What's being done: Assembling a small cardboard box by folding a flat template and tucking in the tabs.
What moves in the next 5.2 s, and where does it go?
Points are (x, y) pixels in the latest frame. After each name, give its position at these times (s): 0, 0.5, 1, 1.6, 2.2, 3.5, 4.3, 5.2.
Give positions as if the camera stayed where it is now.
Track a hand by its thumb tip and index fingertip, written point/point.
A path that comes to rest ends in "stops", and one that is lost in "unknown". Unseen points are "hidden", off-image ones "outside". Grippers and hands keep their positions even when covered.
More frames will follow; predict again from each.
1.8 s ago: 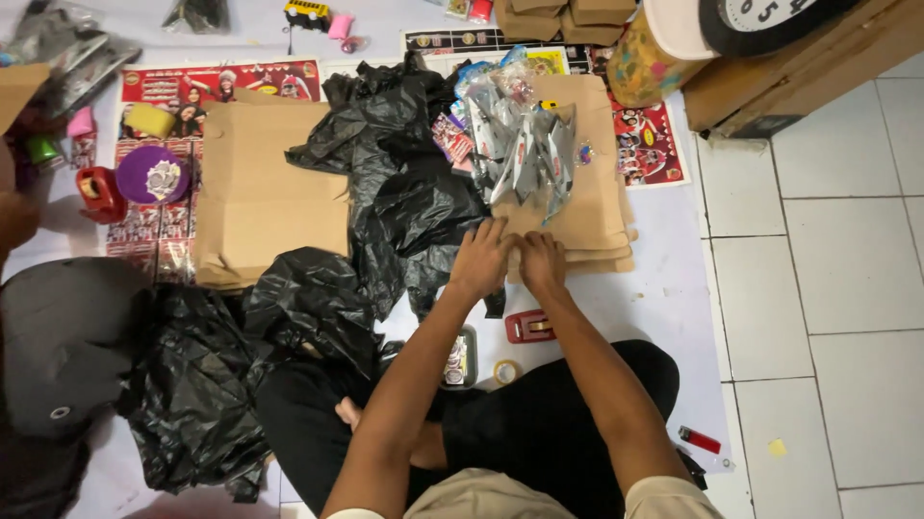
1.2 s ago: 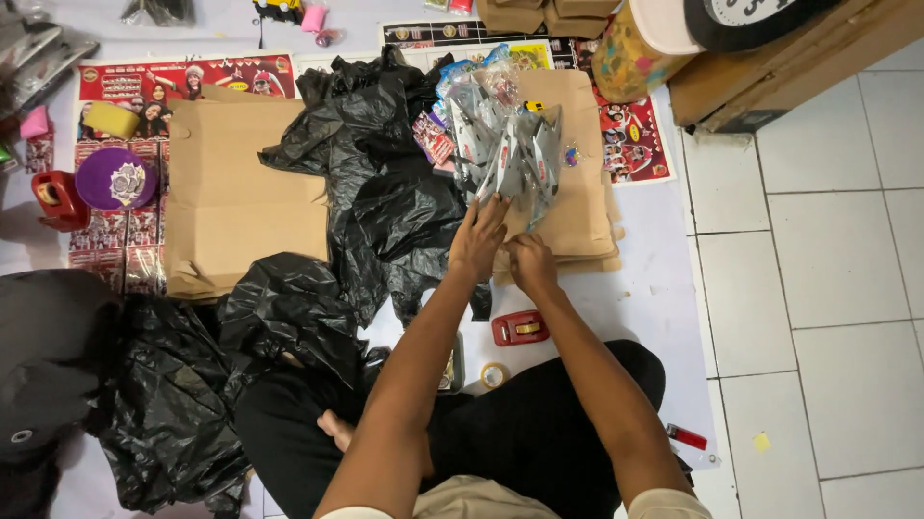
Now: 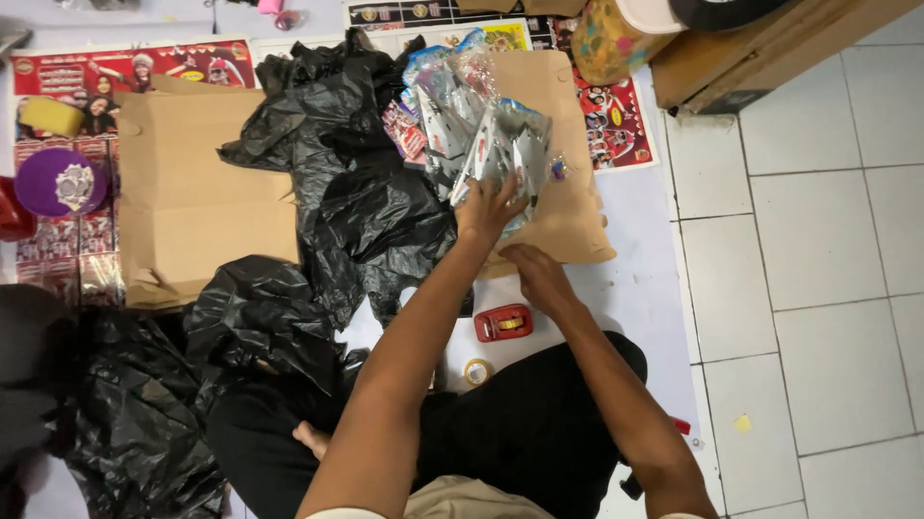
brown cardboard box template: (549, 190) (552, 194) (572, 215) (610, 204) (643, 207) (465, 353) (457, 374) (478, 396)
left hand: (492, 217)/(523, 194) (478, 217)/(505, 201) (472, 218)/(498, 199) (475, 244)/(494, 202) (427, 242)/(467, 232) (355, 343)/(341, 327) (356, 381)/(354, 342) (368, 362)/(351, 323)
right hand: (520, 263)/(501, 255) (537, 264)/(514, 262) (590, 277)/(572, 270) (679, 187)/(659, 198) (683, 304)/(673, 286) (546, 331)/(554, 309) (529, 315)/(546, 289) (428, 316)/(420, 308)

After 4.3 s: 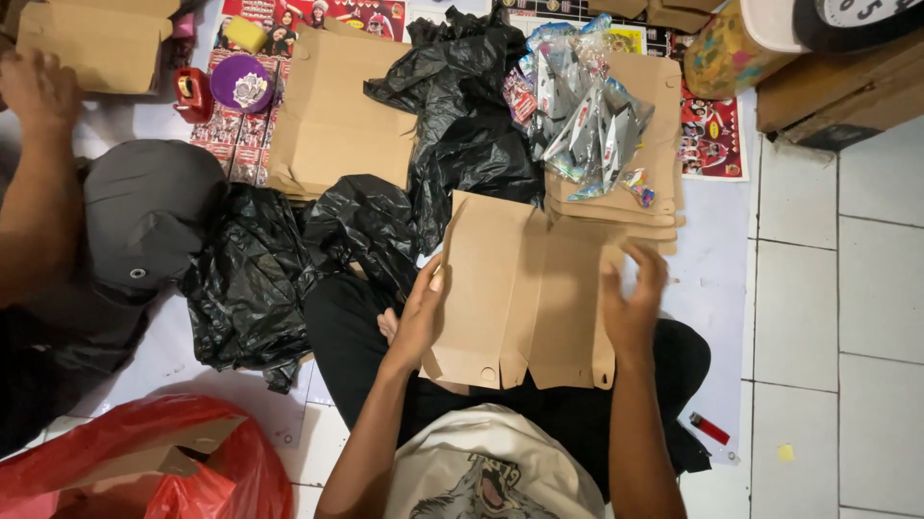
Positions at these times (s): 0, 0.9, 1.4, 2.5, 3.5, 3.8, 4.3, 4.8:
brown cardboard box template: (525, 296) (545, 307) (541, 312) (516, 299) (495, 255) (492, 251) (479, 253) (470, 253)
left hand: (439, 278)/(442, 251) (461, 252)/(450, 225) (485, 259)/(477, 237) (521, 254)/(506, 218) (524, 283)/(486, 251) (520, 282)/(516, 266) stops
right hand: (602, 265)/(624, 246) (517, 234)/(511, 226) (524, 245)/(517, 237) (545, 264)/(531, 236) (550, 277)/(550, 292) (543, 273)/(542, 291) (539, 269)/(536, 282) (540, 264)/(533, 274)

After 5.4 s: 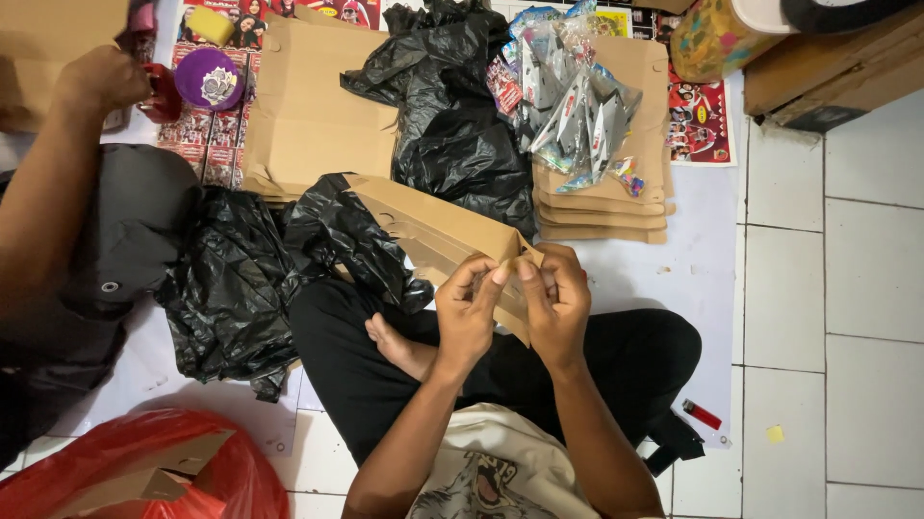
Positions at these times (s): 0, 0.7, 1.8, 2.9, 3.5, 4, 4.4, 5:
brown cardboard box template: (455, 242) (460, 238) (446, 248) (445, 251) (435, 259) (441, 255) (441, 264) (453, 240)
left hand: (504, 272)/(506, 273) (503, 270)/(504, 267) (502, 279)/(506, 267) (511, 278)/(508, 271) (500, 275)/(511, 271) (496, 269)/(506, 251) (507, 269)/(518, 262) (514, 271)/(517, 256)
right hand: (525, 261)/(523, 274) (516, 265)/(513, 266) (523, 269)/(516, 268) (523, 271)/(519, 265) (520, 276)/(516, 267) (514, 286)/(513, 269) (522, 286)/(524, 272) (512, 288)/(514, 262)

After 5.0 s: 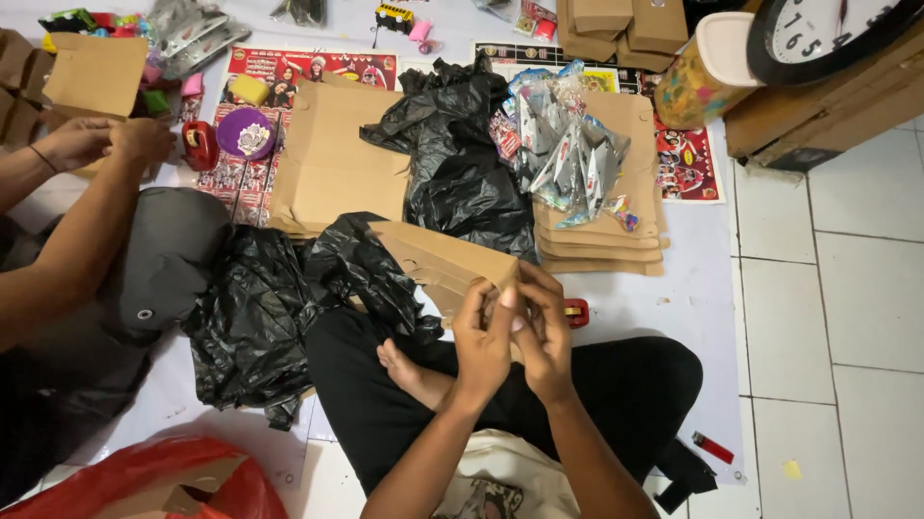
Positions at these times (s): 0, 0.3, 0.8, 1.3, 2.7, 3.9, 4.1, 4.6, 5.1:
brown cardboard box template: (455, 270) (468, 267) (467, 273) (475, 274) stops
left hand: (511, 297)/(514, 284) (502, 290)/(505, 277) (496, 285)/(494, 305) (443, 262)/(451, 260) (471, 279)/(492, 284) (503, 295)/(507, 302) (507, 296)/(510, 300) (515, 302)/(500, 270) (509, 309)/(503, 291)
right hand: (509, 314)/(511, 290) (504, 312)/(510, 280) (494, 320)/(510, 275) (506, 334)/(520, 283) (508, 319)/(513, 291) (508, 305)/(519, 282) (509, 307)/(517, 282) (510, 311)/(519, 286) (519, 310)/(521, 286)

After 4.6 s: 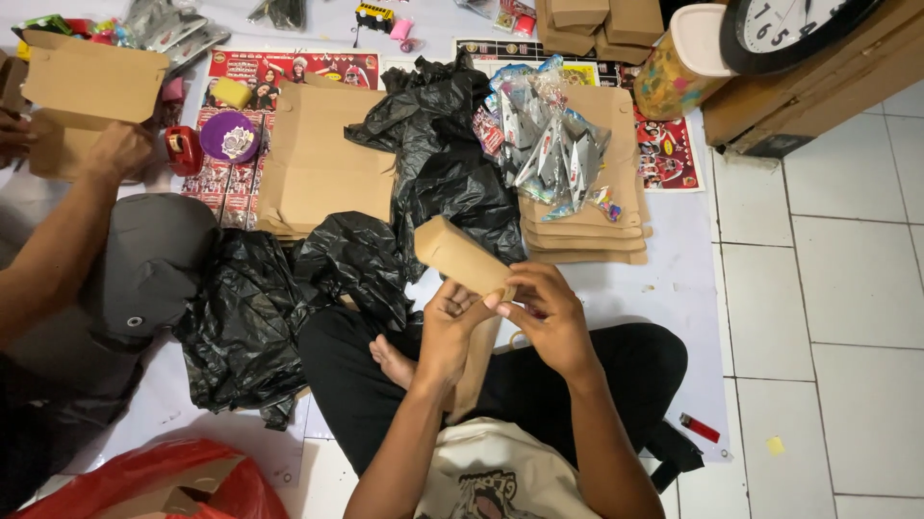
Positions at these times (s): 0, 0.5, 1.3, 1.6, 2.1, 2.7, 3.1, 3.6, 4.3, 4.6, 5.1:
brown cardboard box template: (471, 280) (468, 273) (466, 278) (467, 277) (467, 276) (470, 275) (469, 275) (467, 276) (459, 287) (455, 276) (451, 260)
left hand: (504, 297)/(487, 266) (498, 305)/(491, 287) (492, 300)/(491, 280) (485, 294)/(484, 273) (489, 295)/(487, 275) (489, 297)/(488, 277) (488, 297)/(486, 275) (485, 307)/(483, 275) (493, 301)/(495, 285) (489, 299)/(477, 275) (476, 299)/(471, 267)
right hand: (498, 306)/(506, 280) (507, 304)/(508, 280) (520, 288)/(504, 284) (511, 292)/(503, 284) (513, 285)/(506, 279) (512, 287)/(508, 281) (509, 289)/(506, 283) (510, 291)/(502, 280) (511, 294)/(504, 284) (507, 300)/(496, 287) (496, 311)/(499, 280)

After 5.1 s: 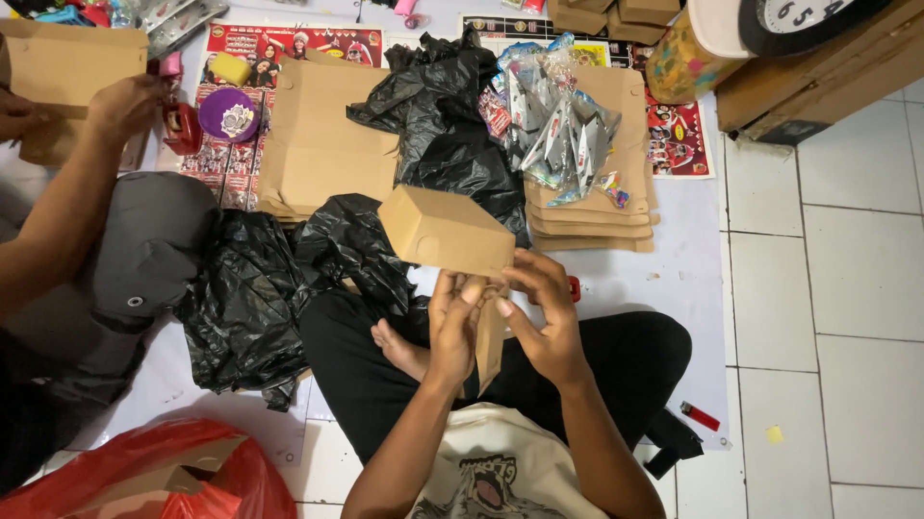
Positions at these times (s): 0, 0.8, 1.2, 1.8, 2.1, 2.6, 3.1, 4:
brown cardboard box template: (455, 248) (448, 249) (448, 268) (455, 281) (460, 283) (437, 265) (440, 260) (444, 264)
left hand: (479, 288)/(475, 256) (469, 270)/(451, 248) (490, 270)/(497, 290) (514, 290)/(518, 274) (492, 281)/(491, 277) (466, 273)/(446, 253) (485, 276)/(474, 248) (507, 305)/(498, 272)
right hand: (501, 301)/(504, 269) (485, 326)/(505, 271) (496, 302)/(513, 259) (494, 301)/(507, 262) (497, 312)/(511, 265) (504, 322)/(513, 280) (508, 319)/(508, 301) (528, 295)/(521, 285)

